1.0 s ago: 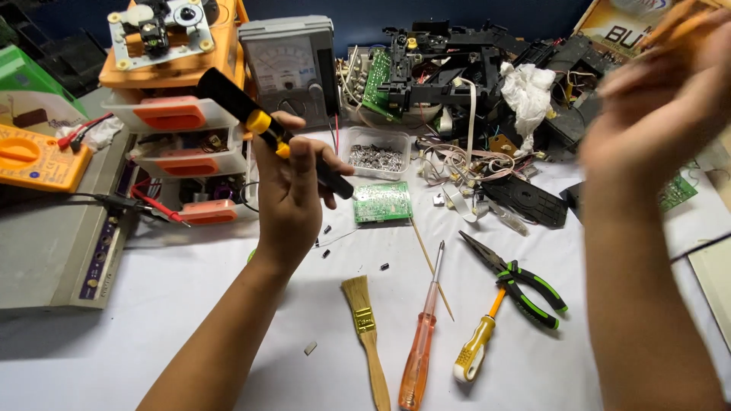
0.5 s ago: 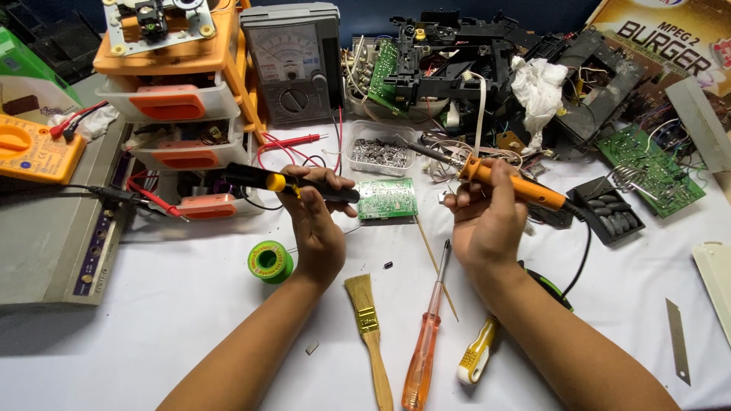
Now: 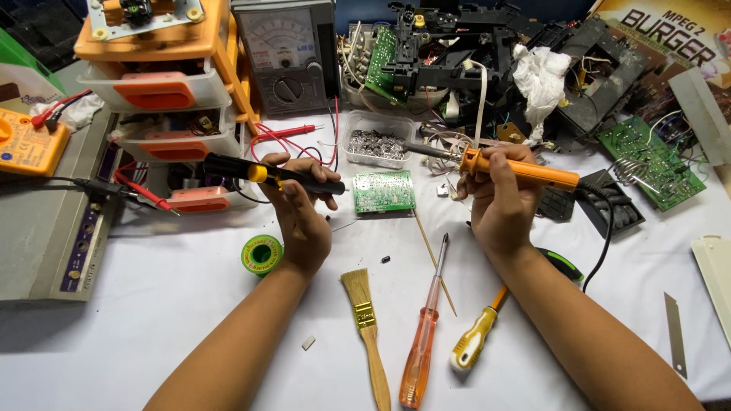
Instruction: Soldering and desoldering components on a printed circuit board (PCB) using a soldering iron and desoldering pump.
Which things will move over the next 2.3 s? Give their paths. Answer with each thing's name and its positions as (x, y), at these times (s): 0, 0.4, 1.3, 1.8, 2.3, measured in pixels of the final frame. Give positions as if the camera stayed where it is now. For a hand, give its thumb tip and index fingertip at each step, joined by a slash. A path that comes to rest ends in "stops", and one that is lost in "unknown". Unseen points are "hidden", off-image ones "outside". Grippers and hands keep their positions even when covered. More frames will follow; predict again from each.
black and yellow desoldering pump: (275, 176) (288, 176) (290, 170) (292, 169) (298, 168)
orange soldering iron: (489, 163) (468, 190) (453, 189) stops
left hand: (284, 185)/(293, 161) (294, 186)/(308, 159) (298, 182)/(308, 156) (298, 182)/(309, 155) (310, 179)/(317, 159)
right hand: (497, 153)/(486, 153) (468, 179)/(463, 178) (454, 178)/(447, 182) stops

